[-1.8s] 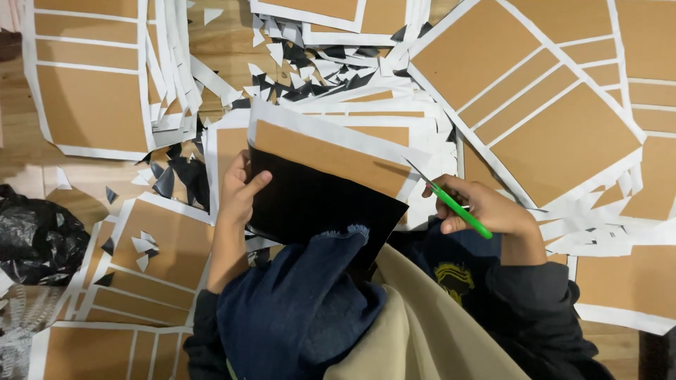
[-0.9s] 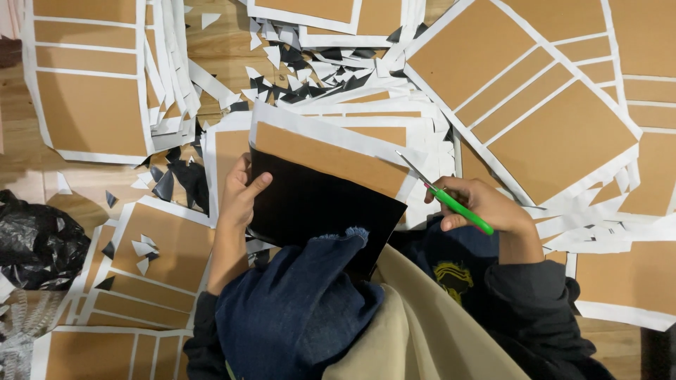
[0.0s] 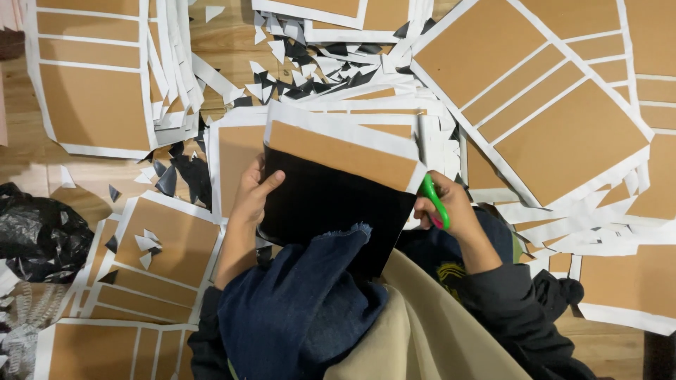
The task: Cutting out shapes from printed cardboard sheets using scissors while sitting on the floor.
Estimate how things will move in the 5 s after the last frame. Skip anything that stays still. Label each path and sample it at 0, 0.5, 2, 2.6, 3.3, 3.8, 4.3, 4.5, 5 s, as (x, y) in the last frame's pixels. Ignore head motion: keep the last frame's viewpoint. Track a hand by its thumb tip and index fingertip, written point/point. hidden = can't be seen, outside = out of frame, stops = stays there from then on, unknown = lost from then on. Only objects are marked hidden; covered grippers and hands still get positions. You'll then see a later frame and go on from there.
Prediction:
green-handled scissors: (429, 187) (445, 158) (397, 169) (419, 171) (412, 171) (414, 170) (414, 169) (409, 173) (419, 165)
black-backed cardboard cover sheet: (340, 188) (357, 172) (301, 127) (304, 127) (303, 129) (307, 129) (307, 128) (313, 130) (319, 140)
left hand: (285, 170)/(281, 159) (288, 148)/(276, 135) (297, 169)/(300, 162) (281, 185)/(280, 162) (283, 191)/(278, 165) (287, 194)/(282, 165) (287, 194)/(282, 166) (293, 193)/(291, 170) (300, 198)/(302, 176)
right hand: (412, 207)/(417, 191) (407, 171)/(424, 154) (381, 186)/(393, 164) (418, 191)/(400, 168) (402, 195)/(400, 170) (403, 188)/(399, 164) (401, 189)/(401, 167) (392, 180)/(395, 169) (409, 179)/(405, 162)

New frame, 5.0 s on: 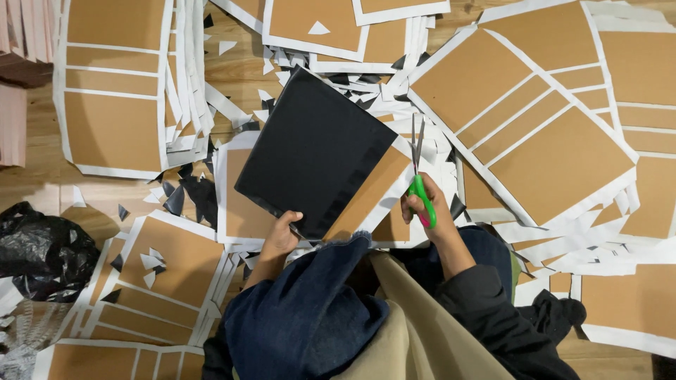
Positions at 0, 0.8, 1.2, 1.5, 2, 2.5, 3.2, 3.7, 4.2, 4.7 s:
green-handled scissors: (417, 184) (422, 181) (413, 187) (431, 179) (463, 174) (353, 209) (436, 191) (434, 193) (421, 196) (444, 176)
black-backed cardboard cover sheet: (322, 161) (325, 162) (346, 171) (359, 168) (352, 160) (319, 126) (328, 193) (328, 196) (338, 198) (361, 174)
left hand: (303, 216)/(305, 195) (302, 215)/(307, 196) (339, 226)/(331, 229) (323, 211)/(329, 194) (279, 187)/(277, 177) (302, 177)/(290, 171) (267, 180)/(267, 178) (265, 183)/(267, 180) (278, 185)/(278, 179) (267, 166)/(265, 158)
right hand: (408, 197)/(404, 181) (407, 191)/(409, 178) (386, 196)/(401, 191) (402, 190)/(416, 180) (438, 186)/(446, 177) (339, 226)/(345, 193) (431, 220)/(425, 198) (428, 223)/(427, 203) (404, 213)/(406, 193) (412, 181)/(416, 173)

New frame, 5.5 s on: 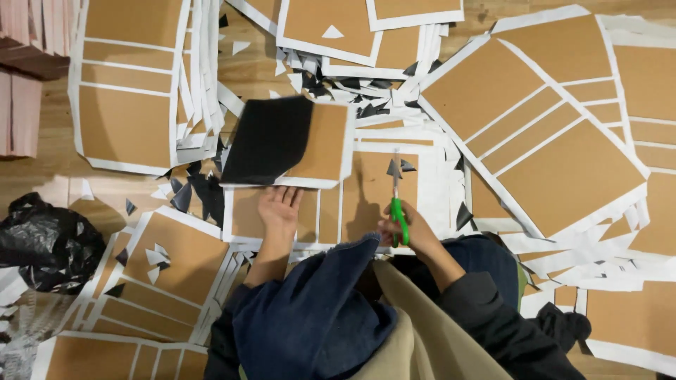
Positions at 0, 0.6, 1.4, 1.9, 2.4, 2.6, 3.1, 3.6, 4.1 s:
green-handled scissors: (396, 206) (393, 211) (424, 197) (422, 195) (423, 196) (423, 195) (426, 189) (413, 199) (410, 199)
black-backed cardboard cover sheet: (289, 142) (289, 127) (309, 142) (311, 143) (321, 149) (321, 150) (326, 154) (338, 173) (333, 171)
left hand: (265, 184)/(275, 181) (270, 168)/(266, 166) (282, 198)/(270, 172) (284, 198)/(274, 174) (290, 201)/(281, 177) (292, 203)/(284, 178) (297, 203)/(292, 185) (321, 208)/(316, 194) (322, 205)/(308, 207)
right hand: (375, 223)/(382, 210) (377, 226)/(380, 217) (414, 219)/(409, 200) (409, 216)/(411, 202) (410, 215)/(409, 203) (408, 212)/(409, 205) (411, 196)/(412, 196) (396, 198)/(408, 200) (395, 200)/(406, 200)

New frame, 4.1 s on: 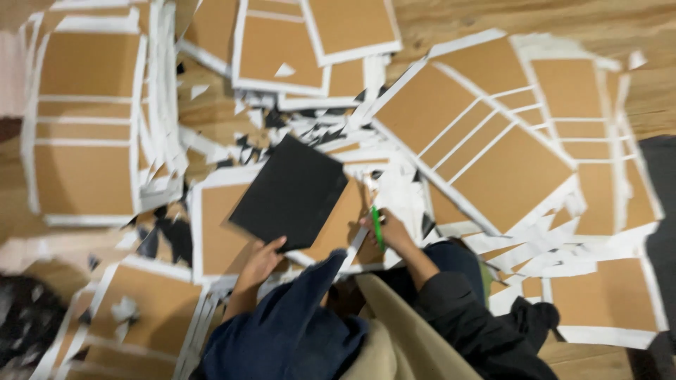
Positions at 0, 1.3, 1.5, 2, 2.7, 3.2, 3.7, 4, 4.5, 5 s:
right hand: (361, 220)/(372, 218) (360, 218)/(370, 212) (360, 218)/(370, 216) (360, 217)/(369, 214) (359, 218)/(369, 215) (360, 220)/(375, 209) (370, 231)/(380, 204) stops

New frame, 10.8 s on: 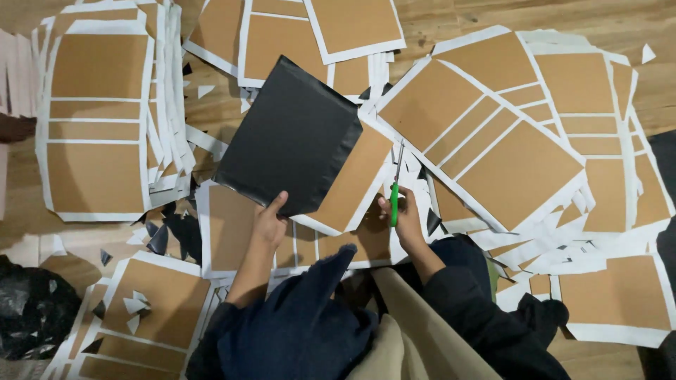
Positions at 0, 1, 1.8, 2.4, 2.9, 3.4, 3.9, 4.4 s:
green-handled scissors: (395, 192) (421, 193) (537, 169) (599, 173) (623, 186) (502, 164) (368, 224) (403, 190)
black-backed cardboard cover sheet: (303, 148) (354, 174) (419, 123) (494, 118) stops
white-bordered brown cardboard sheet: (306, 237) (306, 237) (306, 237) (306, 237) (353, 221) (312, 225) (310, 222) (467, 235)
left hand: (287, 189)/(279, 178) (333, 225)/(327, 217) (295, 209)/(294, 206) (246, 236)/(228, 232) (243, 240)/(211, 247) (222, 249)/(206, 250) (193, 254)/(191, 255) (215, 211)/(218, 210)
right hand: (379, 197)/(394, 188) (388, 207)/(406, 192) (487, 176)/(517, 166) (583, 177)/(606, 177) (627, 182)/(648, 200) (501, 170)/(512, 160) (377, 233)/(368, 214) (401, 205)/(404, 192)

